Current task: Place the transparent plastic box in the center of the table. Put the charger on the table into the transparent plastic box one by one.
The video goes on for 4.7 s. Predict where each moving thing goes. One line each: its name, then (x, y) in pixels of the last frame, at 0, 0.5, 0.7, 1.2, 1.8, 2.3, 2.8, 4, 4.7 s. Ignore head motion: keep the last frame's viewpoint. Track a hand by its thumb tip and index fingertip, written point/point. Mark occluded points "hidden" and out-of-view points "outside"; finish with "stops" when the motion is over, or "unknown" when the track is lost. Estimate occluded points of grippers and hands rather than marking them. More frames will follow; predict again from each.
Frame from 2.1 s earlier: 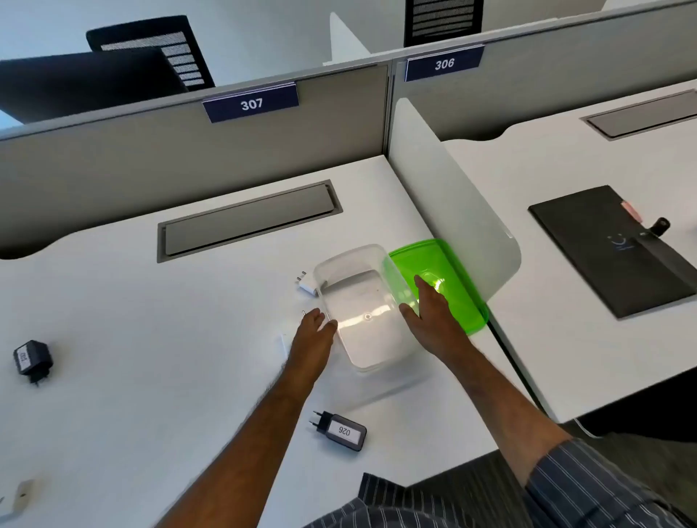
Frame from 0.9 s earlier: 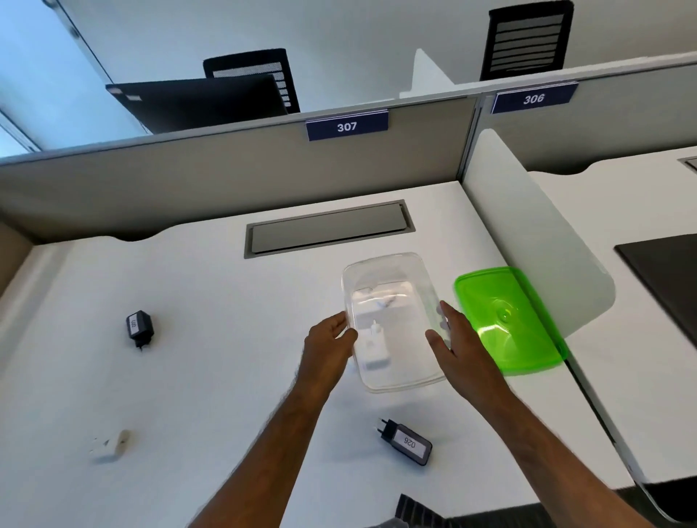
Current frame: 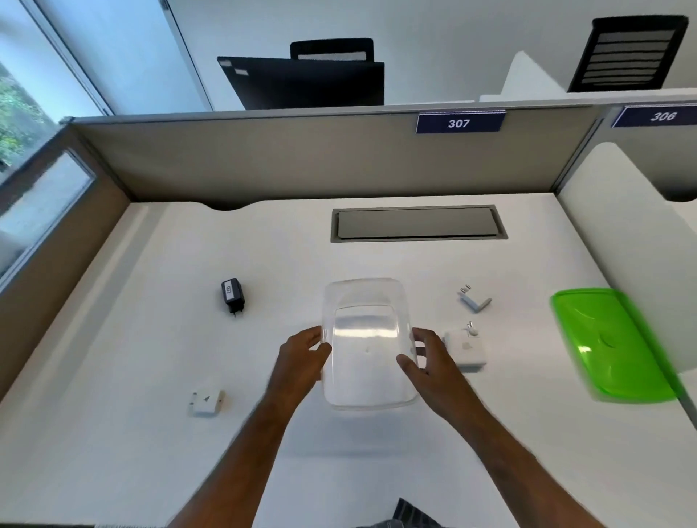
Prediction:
transparent plastic box: (368, 343) (352, 355) stops
large white Apple charger: (465, 348) (465, 348) (465, 348) (452, 344) (457, 344) (457, 344) (414, 333) (336, 395) (341, 396)
left hand: (324, 346)/(332, 331) (311, 358)/(320, 339) (311, 349)/(314, 337) (288, 369)/(273, 344) stops
right hand: (399, 355)/(406, 334) (382, 365)/(391, 347) (386, 361)/(394, 345) (434, 351)/(456, 334) (441, 358)/(468, 331) (442, 356)/(466, 330) (398, 354)/(425, 309) (348, 419)/(333, 376) (361, 357)/(362, 339)

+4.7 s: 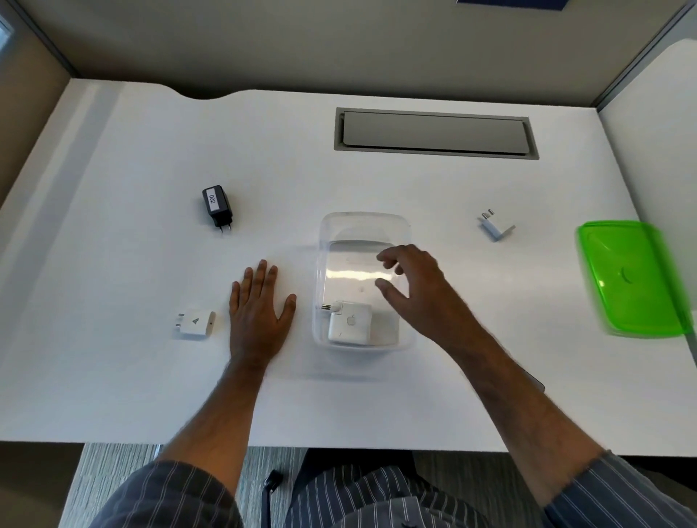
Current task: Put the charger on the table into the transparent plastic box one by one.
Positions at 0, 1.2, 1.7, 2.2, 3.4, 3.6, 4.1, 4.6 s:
black charger labeled 026: (537, 384) (513, 369) (447, 300) (382, 312) (386, 322) stops
small white charger: (497, 225) (497, 225) (497, 225) (497, 225) (497, 225) (495, 225) (492, 224) (478, 213)
right hand: (381, 282)/(382, 263) (493, 380)/(500, 362) (425, 293)/(439, 262) (369, 309)/(365, 283) (394, 236)/(395, 222) (450, 219)/(458, 204) (492, 238)/(493, 214) (475, 223)/(470, 199)

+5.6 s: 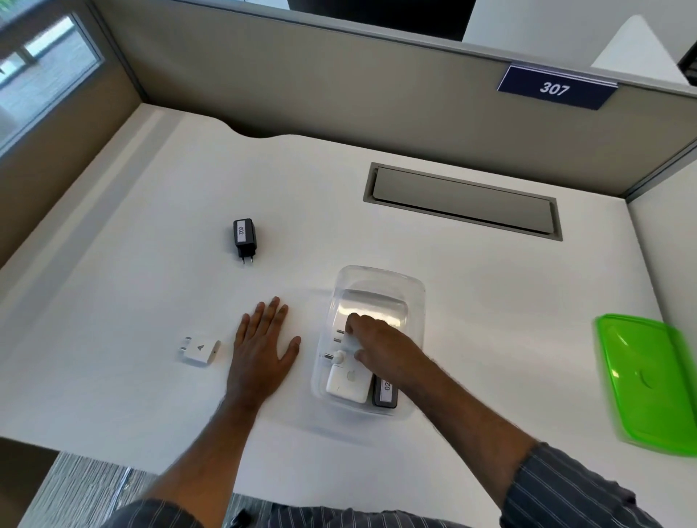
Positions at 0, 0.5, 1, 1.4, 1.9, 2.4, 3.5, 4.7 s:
black charger with white label: (245, 237) (245, 237) (245, 237) (245, 237) (246, 236) (279, 261) (334, 260) (392, 326)
right hand: (361, 351)/(355, 336) (357, 327)/(352, 318) (297, 261)/(298, 258) (256, 266)/(247, 240) (259, 258)/(242, 241) (280, 257)/(274, 246) (326, 271)/(329, 234) (398, 327)/(396, 308)

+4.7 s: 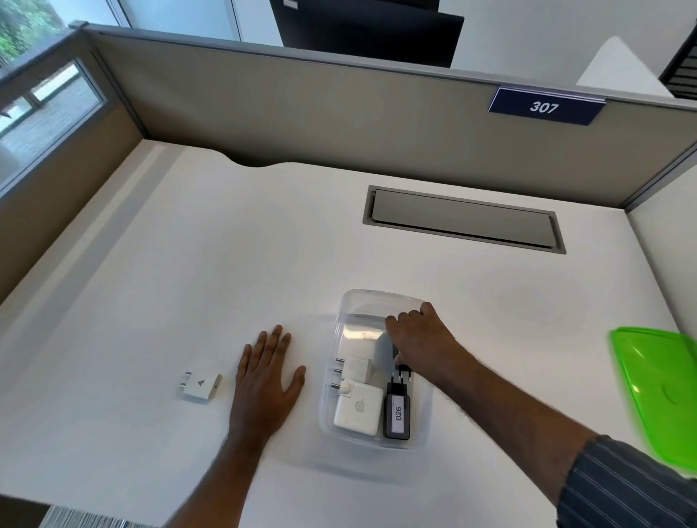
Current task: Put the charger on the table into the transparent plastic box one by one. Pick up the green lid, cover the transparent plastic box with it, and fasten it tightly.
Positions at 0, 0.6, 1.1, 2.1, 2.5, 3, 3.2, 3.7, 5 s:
white charger with triangular logo: (200, 384) (200, 384) (200, 384) (200, 384) (199, 381) (209, 370) (236, 343) (363, 335) (359, 342)
left hand: (297, 368)/(284, 333) (298, 367)/(284, 334) (297, 366)/(283, 333) (179, 379)/(170, 352) (139, 401)/(126, 370) (154, 397)/(140, 369) (182, 379)/(173, 351) (266, 355)/(262, 326) (309, 335)/(297, 298)
right hand: (406, 351)/(403, 332) (310, 324)/(317, 314) (294, 312)/(302, 305) (261, 358)/(266, 339) (195, 395)/(211, 359) (200, 386)/(215, 358) (228, 361)/(242, 334) (351, 348)/(364, 327) (404, 356)/(405, 331)

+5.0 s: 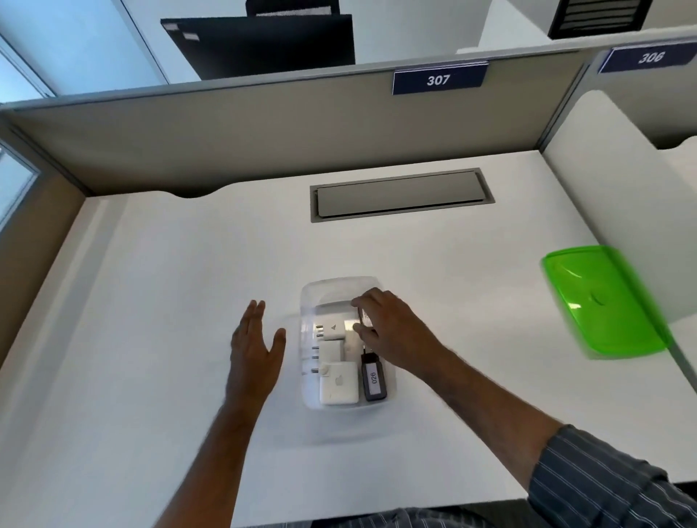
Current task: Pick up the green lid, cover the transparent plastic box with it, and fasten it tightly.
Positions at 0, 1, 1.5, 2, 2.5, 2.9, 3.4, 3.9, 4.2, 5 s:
green plastic lid: (602, 300) (602, 300) (602, 300) (600, 303) (608, 295) (562, 288) (518, 307) (418, 320) (379, 339) (355, 346)
left hand: (280, 332)/(262, 304) (500, 313)/(493, 278) (582, 335)/(582, 300) (586, 351)/(579, 315) (612, 307)/(592, 295) (587, 293)/(587, 292) (502, 308)/(504, 298) (386, 323)/(384, 305) (328, 335)/(325, 322) (303, 344)/(298, 331)
right hand: (362, 326)/(359, 305) (587, 330)/(606, 310) (641, 340)/(676, 333) (653, 342)/(673, 335) (660, 335)/(675, 319) (611, 345)/(606, 327) (561, 326)/(572, 313) (452, 320)/(462, 305) (402, 329)/(416, 305) (380, 316)/(388, 312)

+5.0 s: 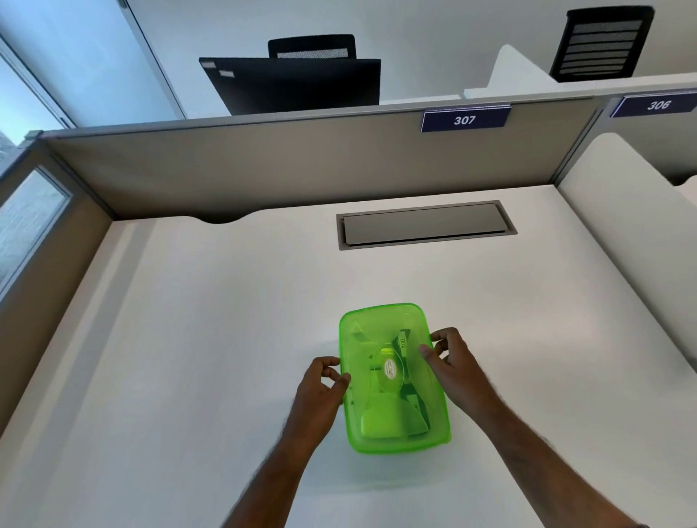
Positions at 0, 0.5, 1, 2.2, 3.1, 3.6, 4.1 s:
left hand: (345, 375)/(340, 362) (345, 371)/(339, 355) (349, 351)/(341, 330) (356, 296)/(352, 309) (353, 298)/(351, 311) (354, 301)/(345, 319) (353, 387)/(340, 413)
right hand: (422, 347)/(431, 343) (419, 330)/(426, 329) (411, 302)/(413, 309) (400, 291)/(406, 305) (401, 293)/(407, 308) (399, 290)/(410, 307) (422, 362)/(441, 378)

